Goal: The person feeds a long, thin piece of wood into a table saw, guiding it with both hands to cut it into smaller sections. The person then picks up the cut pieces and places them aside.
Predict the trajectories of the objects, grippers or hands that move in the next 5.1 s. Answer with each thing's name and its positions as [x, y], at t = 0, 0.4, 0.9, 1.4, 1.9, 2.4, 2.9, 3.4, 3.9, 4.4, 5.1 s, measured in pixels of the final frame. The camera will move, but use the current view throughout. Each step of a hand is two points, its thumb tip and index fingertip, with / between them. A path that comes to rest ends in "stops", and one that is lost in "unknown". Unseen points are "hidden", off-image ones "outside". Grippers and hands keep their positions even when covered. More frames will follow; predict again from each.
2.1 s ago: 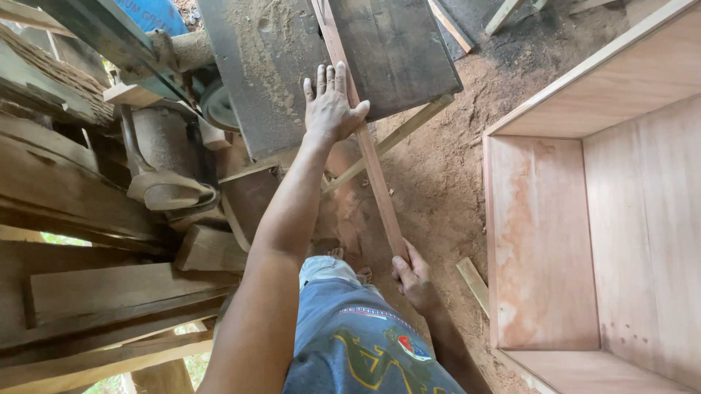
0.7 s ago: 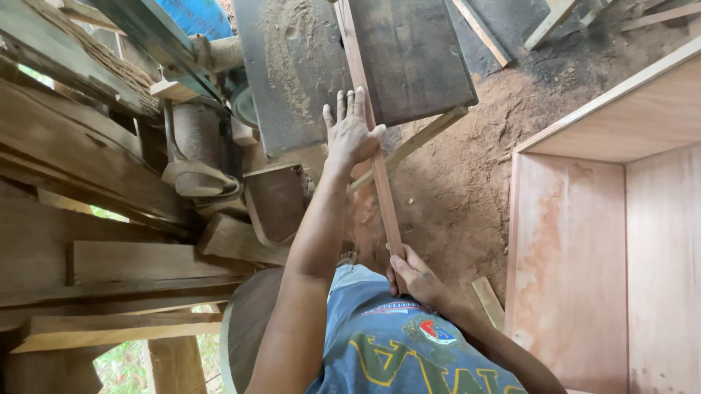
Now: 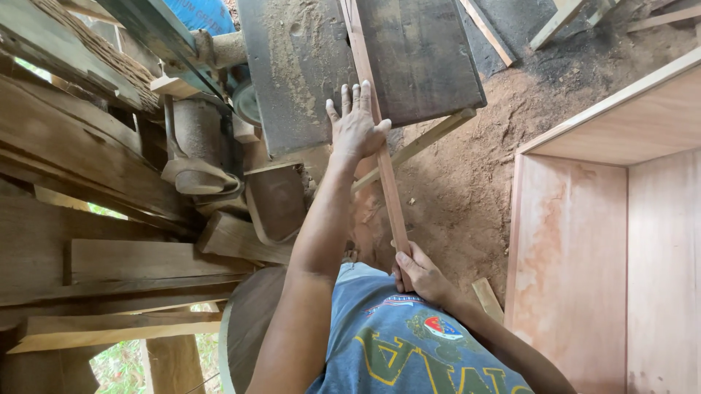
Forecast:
left hand: [386, 124]/[361, 81] [385, 122]/[359, 79] [383, 119]/[358, 76] [383, 116]/[357, 74] [381, 115]/[357, 71] [381, 111]/[355, 68] [380, 109]/[355, 66] [380, 105]/[354, 62] [391, 112]/[359, 70] [388, 135]/[362, 92] [386, 132]/[361, 88]
right hand: [401, 254]/[391, 246] [397, 253]/[389, 245] [396, 249]/[387, 243] [395, 246]/[387, 241] [396, 243]/[387, 238] [395, 239]/[386, 235] [395, 236]/[385, 232] [394, 232]/[385, 228] [394, 226]/[386, 223] [392, 224]/[385, 222] [390, 220]/[382, 218]

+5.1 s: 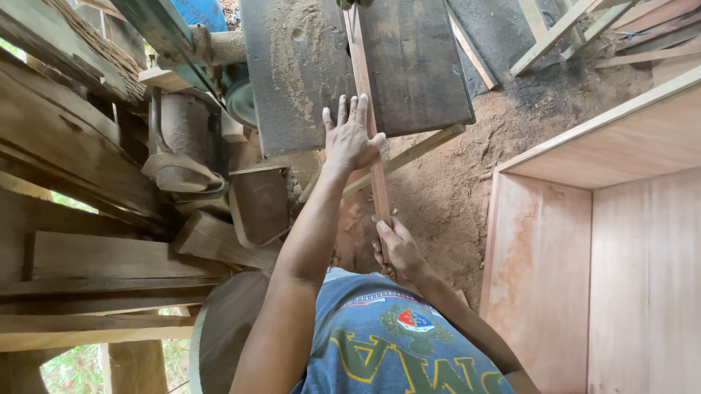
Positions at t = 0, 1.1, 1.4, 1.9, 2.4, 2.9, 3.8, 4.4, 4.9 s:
long thin wooden strip: [371, 131] [370, 127] [369, 126] [369, 123] [367, 122] [367, 120] stops
left hand: [382, 137]/[360, 93] [380, 131]/[358, 87] [378, 130]/[356, 86] [377, 126]/[356, 83] [377, 122]/[355, 79] [377, 118]/[355, 76] [380, 112]/[357, 71] [380, 108]/[356, 66] [385, 140]/[362, 96]
right hand: [381, 223]/[373, 221] [380, 217]/[372, 215] [378, 214]/[370, 213] [378, 210]/[370, 210] [377, 206]/[369, 206] [379, 202]/[371, 203] [382, 194]/[372, 196] [381, 189]/[373, 195] [378, 185]/[372, 194]

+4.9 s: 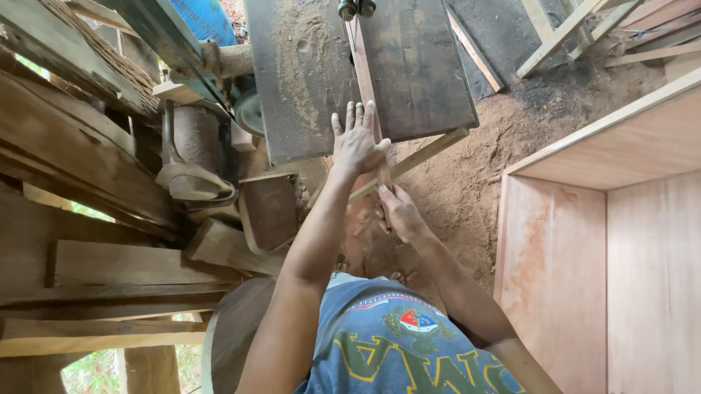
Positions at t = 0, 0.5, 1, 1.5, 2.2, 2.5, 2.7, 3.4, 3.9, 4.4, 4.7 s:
long thin wooden strip: [373, 120] [372, 121] [370, 120] [369, 124] [368, 120] [368, 122] [369, 121] [369, 113] [370, 112] [371, 106] [367, 99]
left hand: [388, 143]/[365, 101] [385, 141]/[363, 100] [383, 142]/[360, 100] [382, 139]/[360, 97] [379, 135]/[359, 93] [379, 133]/[359, 91] [381, 131]/[360, 89] [381, 127]/[359, 88] [380, 126]/[359, 86] [390, 133]/[363, 93] [387, 131]/[362, 91]
right hand: [382, 187]/[377, 196] [381, 185]/[374, 193] [375, 184]/[368, 190] [375, 182]/[369, 189] [374, 177]/[368, 185] [374, 175]/[372, 184] [376, 174]/[374, 183] [378, 171]/[373, 179] [379, 168]/[373, 177] [381, 160]/[375, 168] [380, 157]/[373, 164]

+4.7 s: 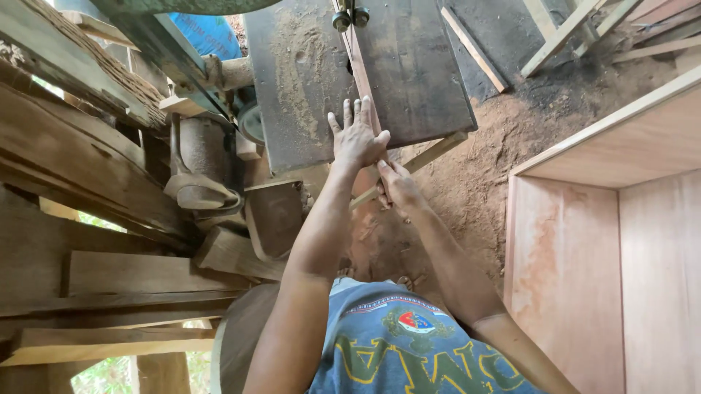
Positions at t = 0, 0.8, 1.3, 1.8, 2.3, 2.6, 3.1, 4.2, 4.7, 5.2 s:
left hand: [387, 134]/[362, 95] [381, 134]/[357, 95] [378, 137]/[355, 98] [377, 139]/[354, 99] [376, 134]/[353, 95] [377, 131]/[353, 93] [375, 128]/[353, 90] [371, 132]/[358, 108] [372, 128]/[358, 104] [370, 122]/[349, 105]
right hand: [381, 160]/[375, 167] [378, 207]/[380, 163] [376, 213]/[376, 166] [375, 213]/[374, 168] [378, 208]/[375, 163] [378, 205]/[374, 161] [377, 203]/[374, 157] [375, 196]/[372, 152] [375, 193]/[372, 149] [376, 187]/[371, 144]

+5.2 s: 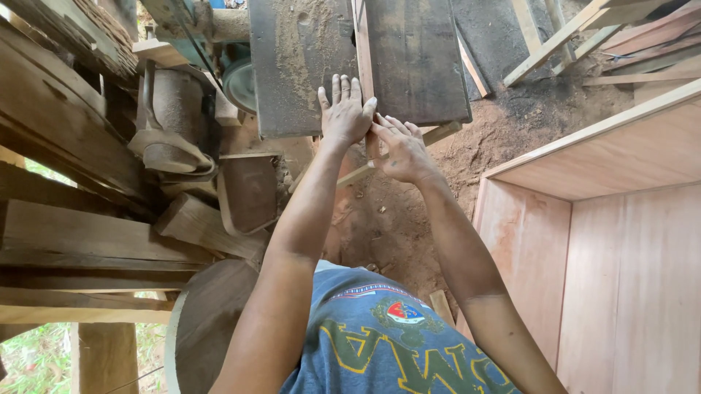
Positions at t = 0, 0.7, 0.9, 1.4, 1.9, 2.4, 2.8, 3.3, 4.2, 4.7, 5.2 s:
long thin wooden strip: [367, 80] [366, 79] [367, 75] [369, 73] [369, 67] [367, 69] [365, 63] [365, 70] [363, 70] [365, 67] [367, 65]
right hand: [370, 166]/[371, 121] [369, 161]/[370, 115] [370, 163]/[372, 117] [378, 158]/[373, 119] [375, 155]/[373, 116] [371, 151]/[374, 109] [366, 156]/[369, 116] [367, 150]/[368, 111] [369, 142]/[367, 107] [369, 145]/[369, 104] [372, 142]/[376, 102]

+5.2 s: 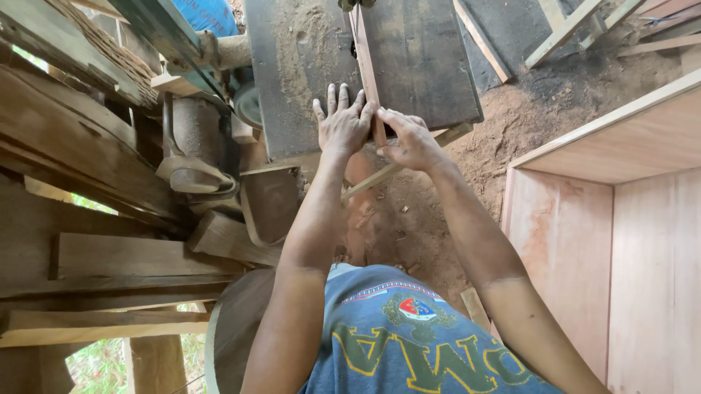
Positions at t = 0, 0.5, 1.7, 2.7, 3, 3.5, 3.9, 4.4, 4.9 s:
long thin wooden strip: [367, 74] [365, 70] [363, 68] [361, 65] [360, 62] [360, 62] [362, 66] [360, 62] [359, 55]
left hand: [371, 104]/[361, 90] [369, 101]/[359, 88] [365, 93]/[356, 82] [363, 88]/[355, 77] [363, 87]/[354, 77] [362, 87]/[353, 75] [365, 101]/[356, 88] [365, 98]/[356, 85] [364, 93]/[355, 80]
right hand: [380, 151]/[380, 111] [379, 150]/[379, 108] [375, 146]/[376, 101] [374, 141]/[374, 96] [379, 136]/[371, 96] [379, 132]/[371, 92] [379, 131]/[372, 91] [379, 128]/[371, 87] [379, 124]/[371, 83]

